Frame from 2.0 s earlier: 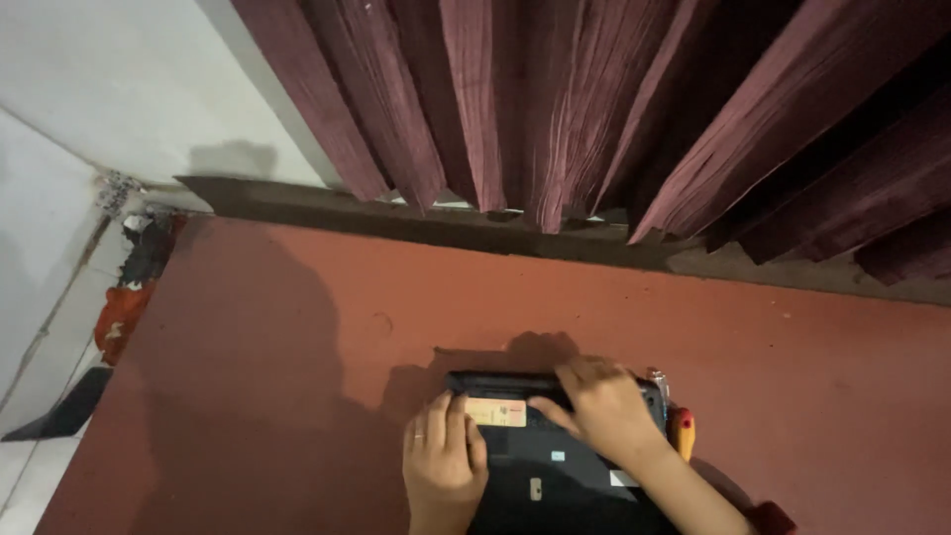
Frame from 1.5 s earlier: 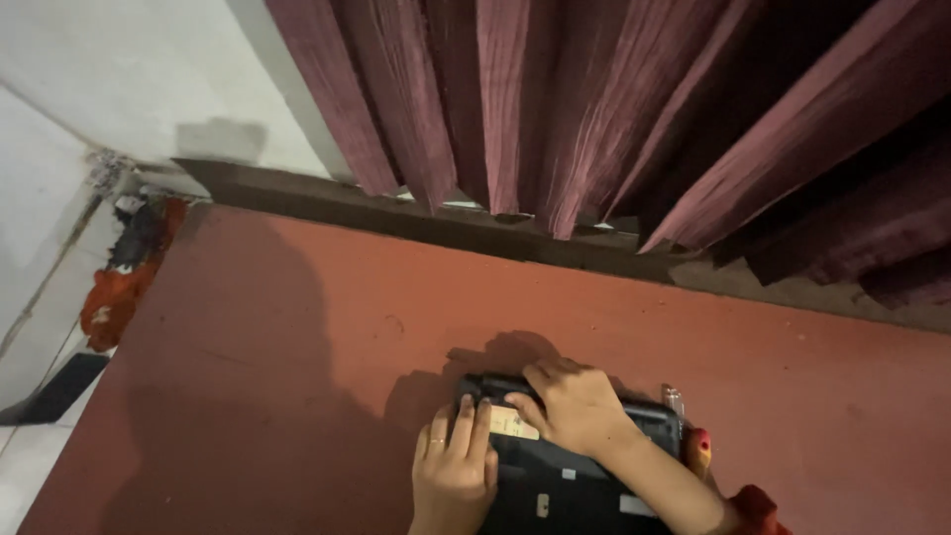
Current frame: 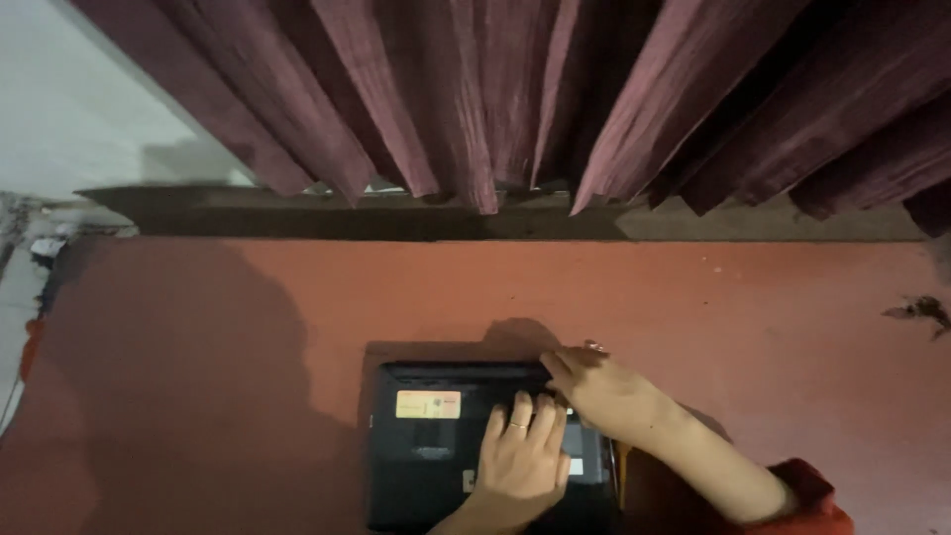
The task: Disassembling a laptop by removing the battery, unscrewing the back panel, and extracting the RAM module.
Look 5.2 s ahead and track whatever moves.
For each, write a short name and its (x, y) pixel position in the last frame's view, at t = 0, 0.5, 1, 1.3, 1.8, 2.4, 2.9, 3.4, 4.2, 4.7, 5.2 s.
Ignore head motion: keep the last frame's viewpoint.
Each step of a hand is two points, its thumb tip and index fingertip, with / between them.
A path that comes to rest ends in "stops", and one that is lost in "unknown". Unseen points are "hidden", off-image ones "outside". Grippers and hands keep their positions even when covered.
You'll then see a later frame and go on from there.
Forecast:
black laptop battery: (478, 370) (421, 297) (386, 311) stops
yellow and red screwdriver: (623, 461) (623, 461) (623, 461) (623, 461) (651, 484) (599, 507) (563, 507) (590, 532) (578, 510) (574, 516) (560, 519)
left hand: (563, 449)/(559, 394) (461, 447)/(439, 386) (473, 498)/(422, 387) (475, 495)/(424, 389) (481, 485)/(430, 389) (483, 477)/(425, 391) (481, 473)/(426, 385) (566, 517)/(597, 495) (582, 528)/(572, 497) (575, 533)/(572, 508) (561, 522)/(573, 500)
right hand: (556, 379)/(550, 359) (492, 308)/(484, 279) (504, 328)/(494, 283) (634, 407)/(635, 375) (653, 475)/(685, 453) (595, 506)/(618, 511) (555, 534)/(561, 534) (569, 532)/outside outside/(543, 489) outside/(542, 512) outside/(539, 501)

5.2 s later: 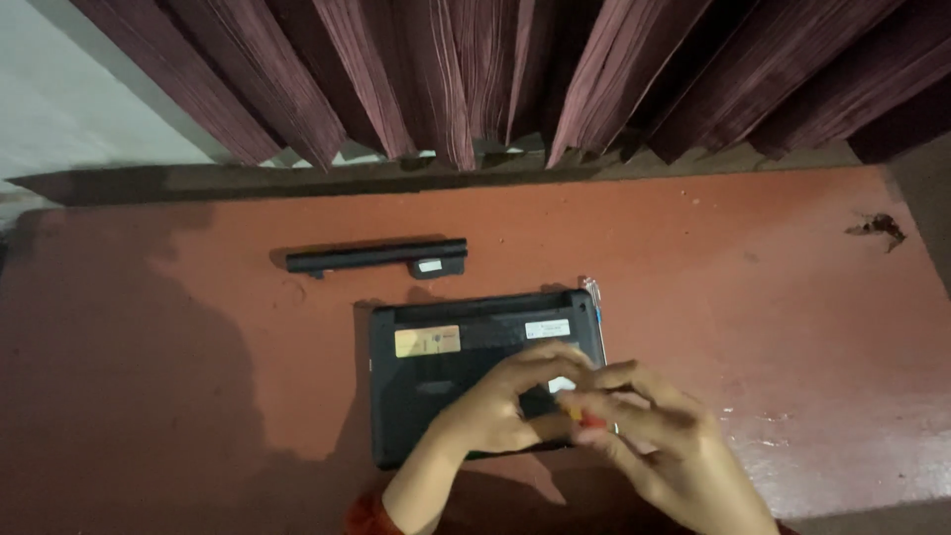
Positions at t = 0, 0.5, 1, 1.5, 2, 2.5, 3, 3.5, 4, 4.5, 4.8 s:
yellow and red screwdriver: (581, 416) (570, 416) (600, 401) (502, 407) (442, 446) (457, 426) (464, 418) (465, 434) (476, 445) (488, 427) (514, 385)
left hand: (584, 416)/(593, 395) (600, 417)/(575, 406) (491, 439)/(474, 395) (490, 438)/(472, 400) (455, 420)/(480, 392) (503, 428)/(499, 398) (489, 419)/(503, 394) (498, 416)/(507, 414) (520, 390)/(501, 407) (508, 411)/(499, 409) (547, 434)/(498, 389)
right hand: (584, 440)/(563, 392) (589, 433)/(579, 389) (604, 413)/(634, 398) (522, 431)/(545, 412) (465, 462)/(442, 441) (486, 448)/(453, 397) (510, 425)/(463, 391) (508, 437)/(460, 395) (504, 454)/(463, 423) (506, 436)/(468, 404) (569, 382)/(560, 368)

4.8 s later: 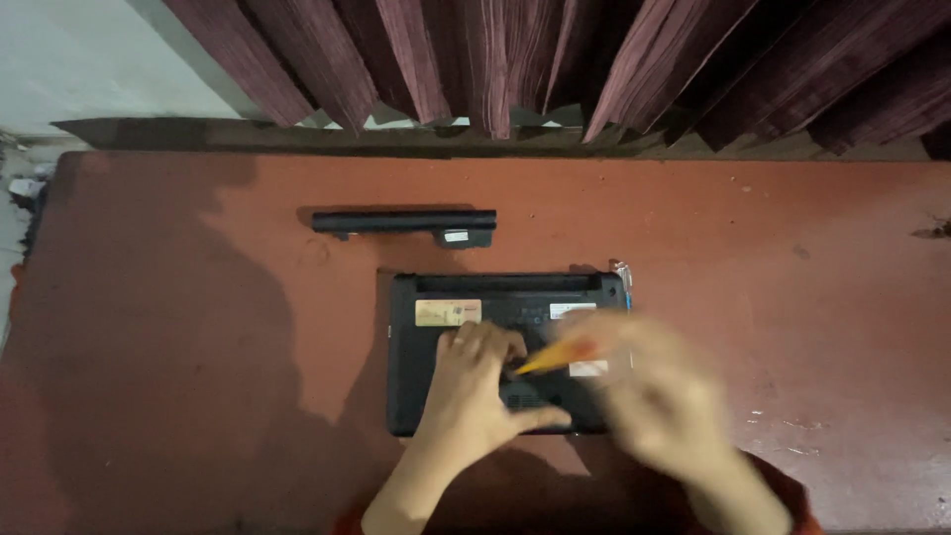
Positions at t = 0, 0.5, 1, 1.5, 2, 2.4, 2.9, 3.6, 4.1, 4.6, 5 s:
yellow and red screwdriver: (554, 355) (670, 381) (659, 342) stops
clear and blue handled screwdriver: (627, 297) (627, 297) (638, 316) (710, 283) (696, 384) (674, 411) (706, 357) (630, 307) stops
small rectangular memory cover panel: (529, 394) (529, 394) (529, 394) (529, 394) (529, 394) (529, 394) (529, 394) (525, 380) (454, 361) (451, 370) (339, 317)
left hand: (563, 417)/(516, 366) (563, 441)/(527, 384) (570, 423)/(528, 378) (563, 421)/(527, 366) (565, 416)/(527, 368) (566, 419)/(528, 367) (567, 422)/(528, 370) (544, 403)/(551, 397) (451, 404)/(435, 339) (440, 417)/(465, 322) (350, 331)/(333, 272)
right hand: (596, 364)/(587, 348) (643, 309)/(643, 270) (633, 291)/(609, 249) (726, 273)/(720, 234) (729, 401)/(726, 375) (682, 450)/(681, 457) (741, 349)/(745, 344) (624, 340)/(623, 314) (592, 362)/(586, 345) (545, 362)/(539, 315) (547, 350)/(549, 313)

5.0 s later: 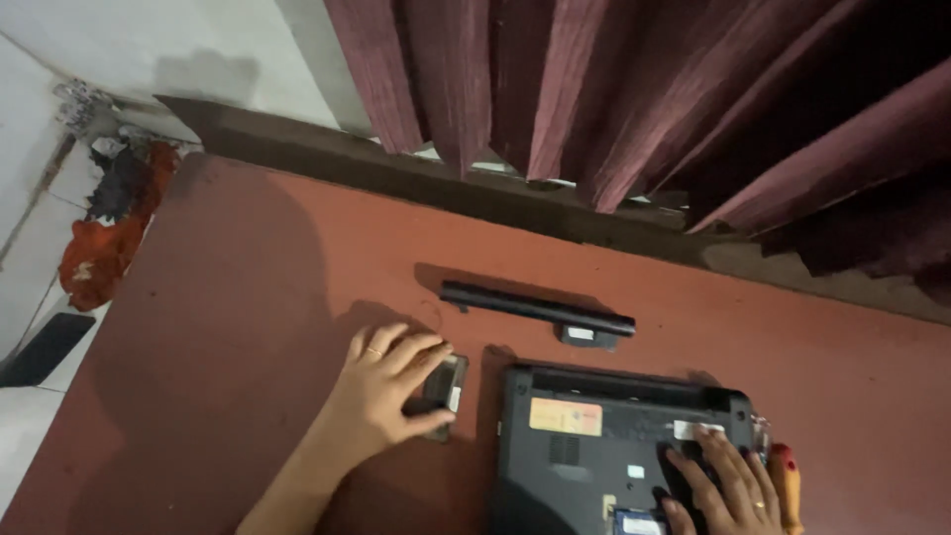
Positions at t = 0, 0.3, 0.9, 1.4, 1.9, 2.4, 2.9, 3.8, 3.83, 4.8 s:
yellow and red screwdriver: (789, 498) (789, 498) (789, 498) (789, 498) (789, 498) (789, 498) (789, 498) (788, 489) (786, 486) outside
small rectangular memory cover panel: (441, 395) (426, 364) stops
blue RAM module: (640, 525) (640, 525) (640, 525) (640, 525) (640, 525) (645, 500) (417, 370) (423, 366) (426, 365) (435, 374)
left hand: (454, 417)/(446, 346) (437, 377)/(434, 323) outside/(614, 510) outside/(611, 529) outside/(613, 526) (645, 506)/(634, 497) (397, 376)/(400, 371) (413, 384)/(400, 372) (425, 393)/(412, 378) outside/(757, 527)
right hand: (667, 490)/(672, 446) (665, 483)/(673, 443) (689, 522)/(679, 459) (689, 534)/(690, 469) outside/(686, 476) (705, 523)/(688, 475) (684, 504)/(672, 461) (790, 502)/(791, 479) (791, 505)/(793, 485) outside

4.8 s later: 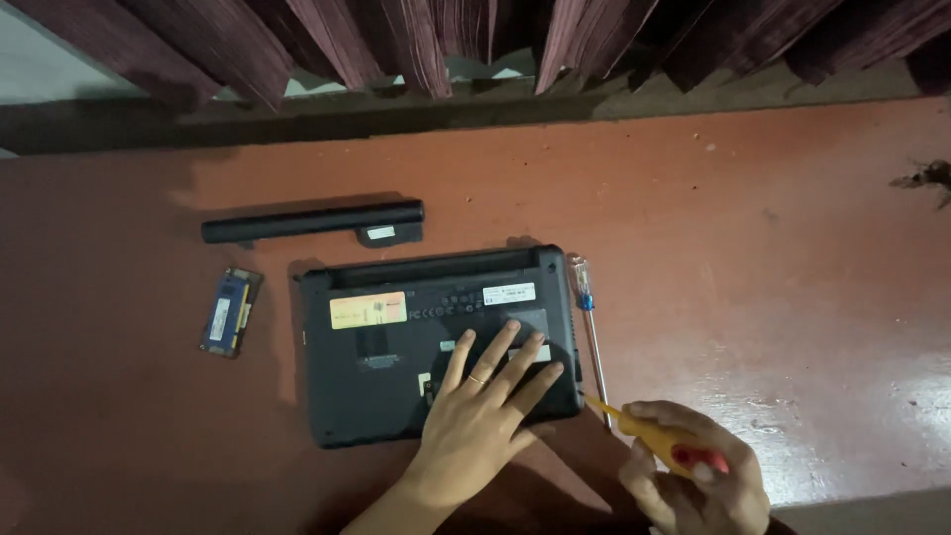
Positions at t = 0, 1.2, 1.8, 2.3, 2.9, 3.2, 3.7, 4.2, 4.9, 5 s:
yellow and red screwdriver: (660, 438) (610, 429) (604, 413) (608, 407) (599, 415) (608, 413) (610, 426) (610, 411) (611, 401) (602, 400)
left hand: (549, 434)/(562, 359) (589, 425)/(604, 430) (597, 436)/(608, 398) (592, 430)/(619, 401) (606, 438)/(594, 418) (603, 435)/(611, 421) (610, 445)/(593, 418) (606, 429)/(598, 400) (605, 430)/(616, 405) (609, 432)/(596, 399)
right hand: (636, 441)/(657, 425) (604, 481)/(581, 473) (609, 462)/(588, 413) (621, 461)/(590, 419) (614, 488)/(585, 441) (624, 483)/(590, 426) (608, 492)/(581, 431) (615, 475)/(588, 418) (618, 464)/(599, 398) (606, 462)/(593, 403)

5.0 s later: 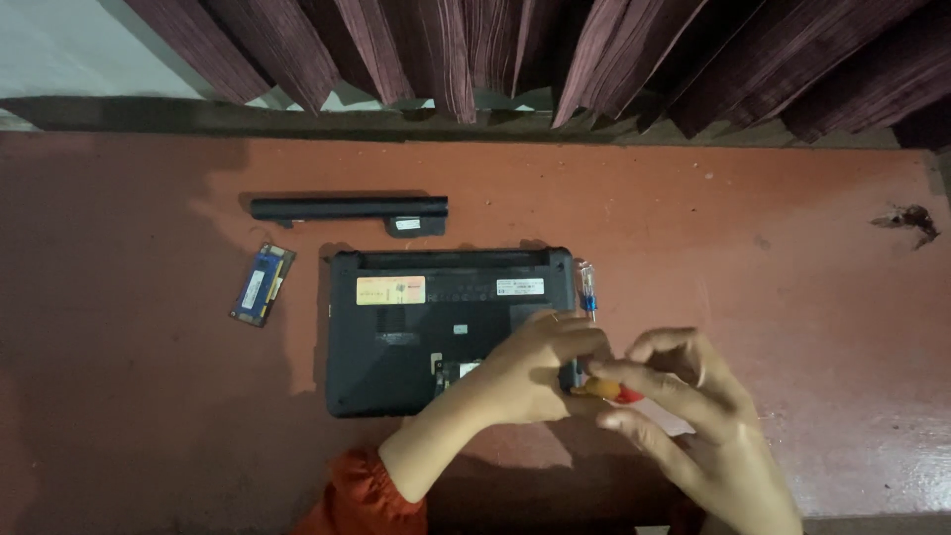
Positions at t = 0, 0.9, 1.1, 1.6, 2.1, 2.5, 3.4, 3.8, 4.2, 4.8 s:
yellow and red screwdriver: (605, 389) (644, 413) (666, 417) (583, 383) (486, 332) (514, 333) (466, 339) (454, 361) (475, 360) (463, 356)
small rectangular memory cover panel: (273, 284) (273, 284) (273, 284) (273, 284) (273, 284) (273, 284) (273, 283) (257, 274) (271, 291) (236, 287)
blue RAM module: (259, 284) (259, 284) (259, 284) (259, 284) (259, 284) (259, 284) (264, 286) (253, 282) (262, 289) (225, 293)
left hand: (611, 412)/(601, 382) (558, 422)/(570, 356) (569, 413)/(575, 375) (328, 362)/(351, 340) (231, 340)/(230, 324) (232, 339)/(225, 335) (275, 330)/(244, 314) (277, 315)/(219, 274) (283, 316)/(253, 253) (232, 339)/(229, 239)
right hand: (610, 423)/(600, 368) (638, 424)/(644, 415) (659, 431)/(702, 440) (589, 393)/(633, 393) (533, 331)/(513, 323) (557, 336)/(534, 316) (484, 333)/(480, 296) (455, 373)/(473, 312) (480, 376)/(491, 316) (458, 358)/(483, 320)

